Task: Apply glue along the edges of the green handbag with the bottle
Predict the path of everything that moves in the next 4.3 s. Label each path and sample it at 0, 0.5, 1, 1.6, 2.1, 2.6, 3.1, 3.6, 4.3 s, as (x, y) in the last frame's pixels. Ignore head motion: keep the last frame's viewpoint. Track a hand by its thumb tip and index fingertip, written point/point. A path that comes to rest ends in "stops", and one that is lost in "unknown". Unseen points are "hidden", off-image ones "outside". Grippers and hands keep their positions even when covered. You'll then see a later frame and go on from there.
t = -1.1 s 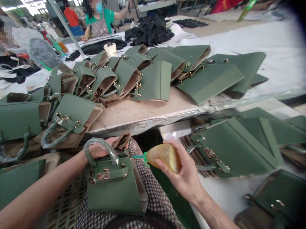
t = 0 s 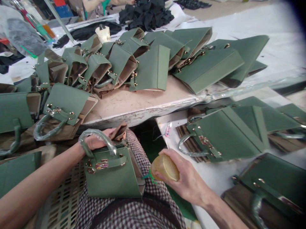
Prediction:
green handbag: (112, 172) (110, 174) (113, 163) (119, 166) (118, 170) (117, 176) (118, 176) (119, 173) (120, 172)
yellow glue bottle with green nozzle: (164, 169) (168, 168) (179, 153) (168, 152) (169, 158) (172, 161) (169, 173) (169, 187) (172, 187)
left hand: (120, 146)/(123, 139) (118, 152)/(121, 143) (116, 160)/(116, 161) (116, 172)/(121, 177) (111, 183)/(119, 190) (107, 195)/(119, 203) (109, 193)/(119, 201) (110, 190)/(117, 198) (110, 187)/(116, 195)
right hand: (158, 170)/(160, 156) (163, 165)/(165, 157) (177, 151)/(182, 144) (164, 151)/(169, 144) (166, 156)/(171, 149) (168, 156)/(170, 155) (166, 166)/(164, 169) (168, 178)/(163, 179) (171, 178)/(164, 184)

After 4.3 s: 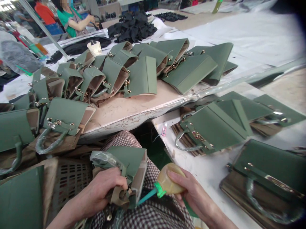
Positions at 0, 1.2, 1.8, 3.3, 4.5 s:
green handbag: (123, 172) (122, 169) (122, 170) (122, 157) (116, 149)
yellow glue bottle with green nozzle: (171, 179) (171, 156) (168, 167) (183, 168) (97, 204)
left hand: (116, 187)/(122, 193) (119, 191)/(129, 196) (119, 190)/(129, 195) (114, 131)/(111, 130) (115, 146)/(108, 136)
right hand: (169, 171)/(164, 178) (167, 152)/(170, 149) (165, 161)/(164, 164) (190, 158)/(169, 159) (87, 206)/(102, 188)

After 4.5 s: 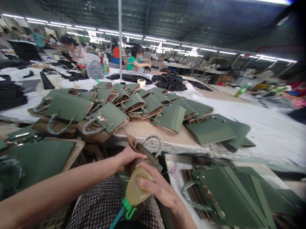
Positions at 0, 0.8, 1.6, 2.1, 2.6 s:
green handbag: (142, 159) hidden (139, 172) (141, 173) (141, 173)
yellow glue bottle with green nozzle: (139, 186) (195, 202) (188, 176) (188, 174) (190, 177)
right hand: (138, 181)/(139, 179) (199, 191)/(181, 184) (182, 175)/(193, 167) (182, 172)/(192, 164) (184, 173)/(193, 167)

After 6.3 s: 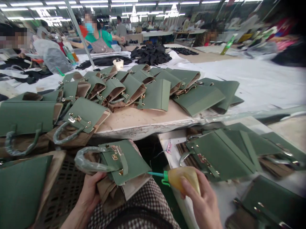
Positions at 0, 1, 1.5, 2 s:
yellow glue bottle with green nozzle: (184, 180) (175, 181) (170, 182) (162, 194)
left hand: (108, 172)/(105, 167) (108, 179)/(105, 170) (106, 176)/(104, 171) (103, 180)/(103, 169)
right hand: (183, 177)/(186, 170) (172, 178)/(181, 173) (170, 176)/(170, 177) (162, 187)/(160, 188)

